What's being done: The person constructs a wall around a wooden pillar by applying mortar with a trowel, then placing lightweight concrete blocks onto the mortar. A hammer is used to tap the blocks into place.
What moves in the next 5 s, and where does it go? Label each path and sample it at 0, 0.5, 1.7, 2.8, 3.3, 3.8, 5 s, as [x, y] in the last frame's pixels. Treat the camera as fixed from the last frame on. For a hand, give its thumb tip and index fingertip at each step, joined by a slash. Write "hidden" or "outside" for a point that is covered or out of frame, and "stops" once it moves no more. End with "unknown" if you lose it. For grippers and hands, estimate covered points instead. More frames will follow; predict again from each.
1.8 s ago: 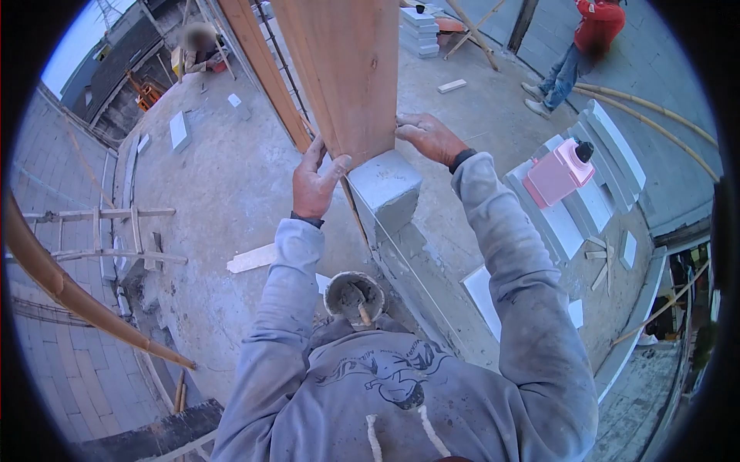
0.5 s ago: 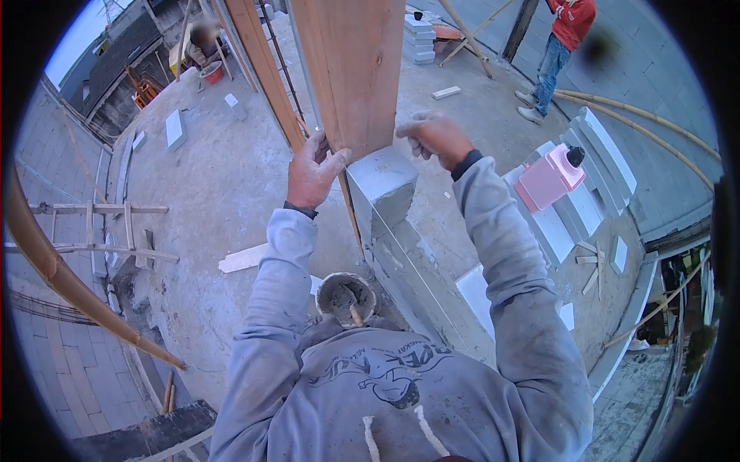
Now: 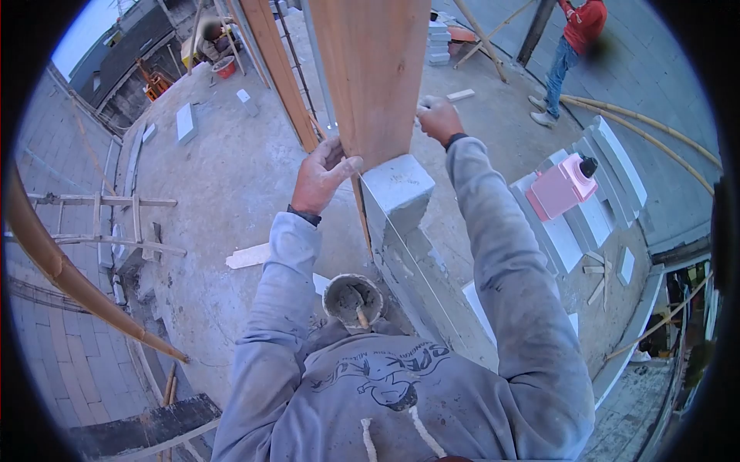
thin white guide string: [401, 240] [393, 220] [391, 212] [387, 206] [368, 197] [378, 212] [392, 222]
left hand: [355, 158]/[347, 136] [342, 133]/[350, 140] [335, 148]/[339, 147] [337, 163]/[341, 157] [390, 232]/[387, 203] [299, 188]/[314, 189] [376, 120]/[384, 118]
right hand: [416, 106]/[417, 111] [399, 96]/[399, 90] unknown

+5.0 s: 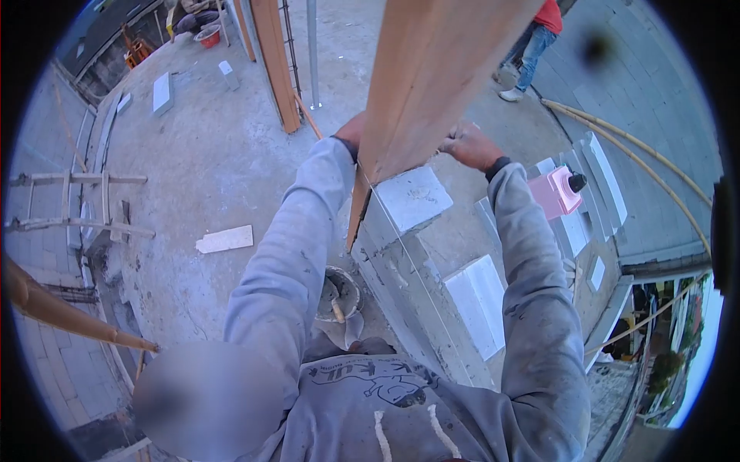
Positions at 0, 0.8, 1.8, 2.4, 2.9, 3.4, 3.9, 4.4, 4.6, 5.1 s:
thin white guide string: [399, 237] [396, 218] [378, 212] [397, 242] [384, 237] [395, 236] [404, 241] stops
left hand: [394, 122]/[400, 119] [382, 180]/[376, 149] [378, 171]/[372, 167] [381, 178]/[373, 149] stops
right hand: [438, 143]/[434, 137] [428, 181]/[435, 177] [439, 173]/[439, 169] [451, 163]/[441, 157] [438, 148]/[433, 147] [444, 175]/[445, 178] [442, 168]/[441, 166] [447, 154]/[445, 154] [440, 156]/[439, 158] [438, 181]/[441, 180]

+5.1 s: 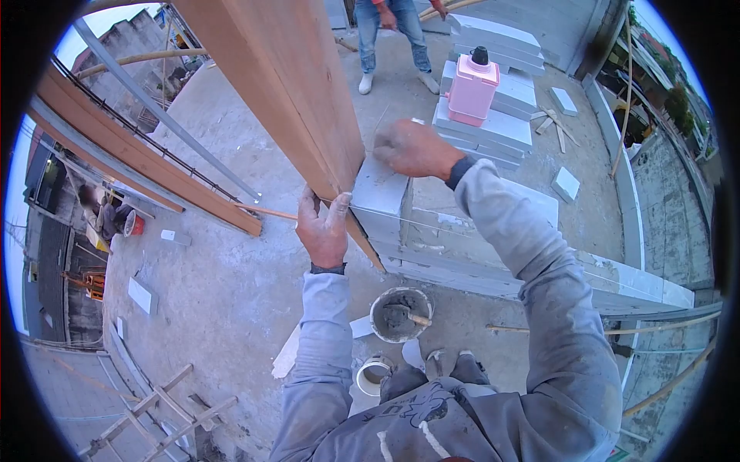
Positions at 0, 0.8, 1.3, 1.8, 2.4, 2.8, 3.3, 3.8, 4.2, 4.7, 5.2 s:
thin white guide string: [410, 221] [409, 204] [467, 208] [467, 208] hidden hidden hidden hidden hidden hidden [689, 313]
left hand: [346, 196]/[317, 182] [345, 201]/[318, 182] [381, 298]/[369, 286] [581, 350]/[576, 345] [649, 372]/[647, 369] [669, 350]/[666, 346] [686, 347]/[683, 343] unknown
right hand: [381, 155]/[383, 153] [371, 161]/[374, 145] [508, 320]/[507, 318] [585, 406]/[583, 404] [667, 355]/[663, 357] [688, 318]/[684, 322] [686, 320]/[685, 320] [692, 310]/[690, 310] [699, 307]/[698, 306] [684, 319]/[682, 319] [688, 319]/[687, 317]

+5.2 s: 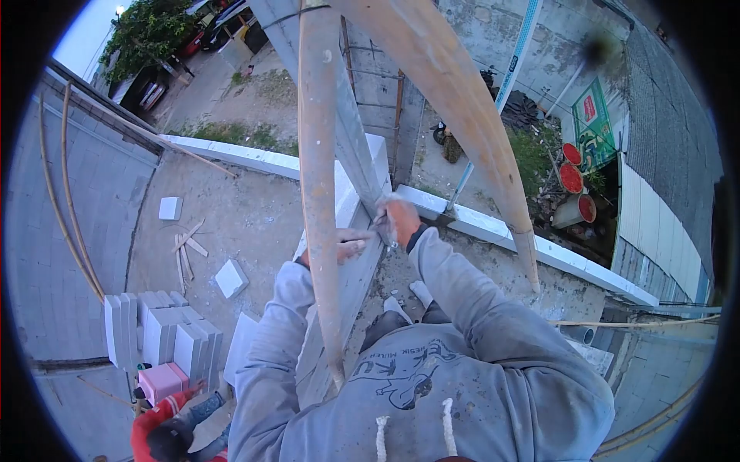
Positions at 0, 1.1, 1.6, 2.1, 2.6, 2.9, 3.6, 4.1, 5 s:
thin white guide string: [353, 234] [266, 350] [256, 386] [264, 362] [278, 322] [277, 314] [275, 298] [250, 372] [286, 315]
left hand: [361, 244]/[365, 240] [291, 315]/[294, 303] [257, 366]/[269, 355] [270, 432]/[281, 415] [413, 302]/[405, 277] [415, 274]/[406, 252] [406, 297]/[402, 278] [402, 317]/[396, 298] [398, 384]/[394, 344]
right hand: [384, 197]/[378, 200] [393, 120]/[386, 114] [384, 100]/[379, 96] [419, 163]/[405, 151] [411, 151]/[404, 153] [404, 120]/[402, 127] [391, 90]/[387, 93] [392, 94]/[389, 97] [389, 189]/[383, 198]

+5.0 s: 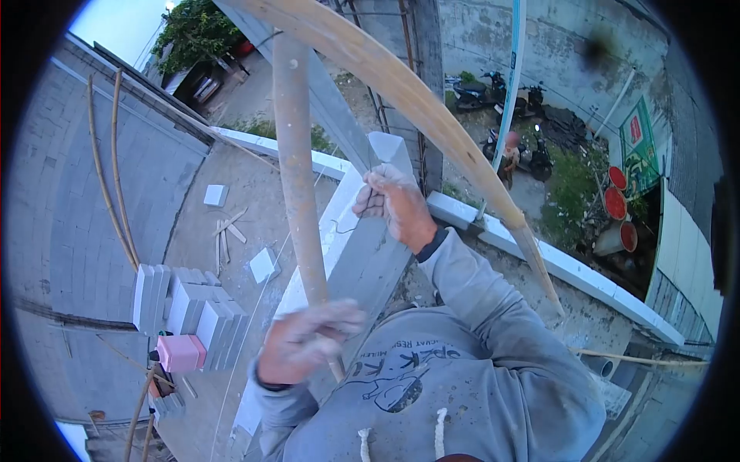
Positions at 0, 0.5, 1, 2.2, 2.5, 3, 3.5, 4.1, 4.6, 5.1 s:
thin white guide string: [272, 271] [262, 292] [314, 178] [311, 137] [310, 129] [302, 184] [341, 163] [344, 178] [337, 166] [311, 195]
left hand: [336, 340]/[347, 306] [248, 194]/[256, 187] [299, 228]/[302, 207] [289, 134]/[290, 124] [330, 112]/[332, 100] [348, 165]/[349, 155] [354, 144]/[350, 135] [360, 168]/[344, 133] [339, 149]/[334, 121] [337, 152]/[337, 130]
right hand: [375, 175]/[370, 183] [373, 179]/[368, 187] [349, 170]/[341, 175] [345, 125]/[335, 127] [328, 135]/[326, 133] [371, 133]/[370, 133] [367, 166]/[367, 148] [361, 183]/[366, 143] [363, 179]/[367, 147] [346, 153]/[365, 128]

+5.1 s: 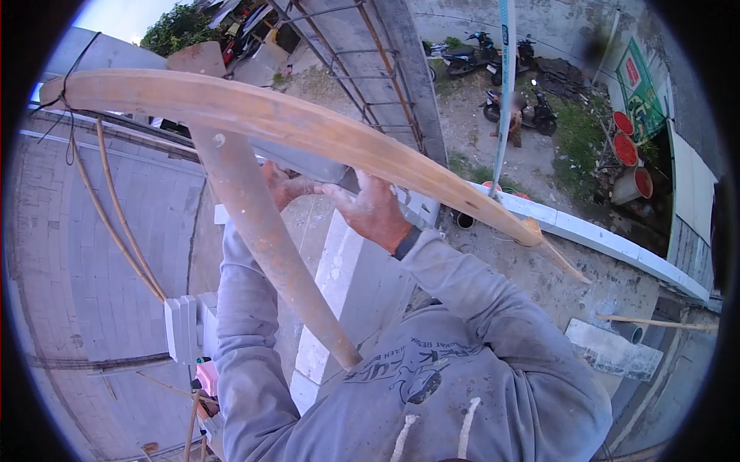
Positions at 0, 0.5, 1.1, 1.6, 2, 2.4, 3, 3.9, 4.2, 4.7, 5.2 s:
thin white guide string: [308, 225] [302, 229] [264, 341] [246, 416] [246, 416] [246, 416] [246, 416] [246, 416] [246, 416] [246, 416] hidden
left hand: [319, 187]/[315, 160] [323, 198]/[316, 165] [202, 382]/[199, 369] outside outside outside outside outside outside outside outside
right hand: [327, 193]/[344, 155] [328, 194]/[344, 153] [402, 222]/[391, 212] [453, 318]/[453, 313] [383, 419]/[384, 415] [380, 429]/[382, 428] outside outside outside outside outside

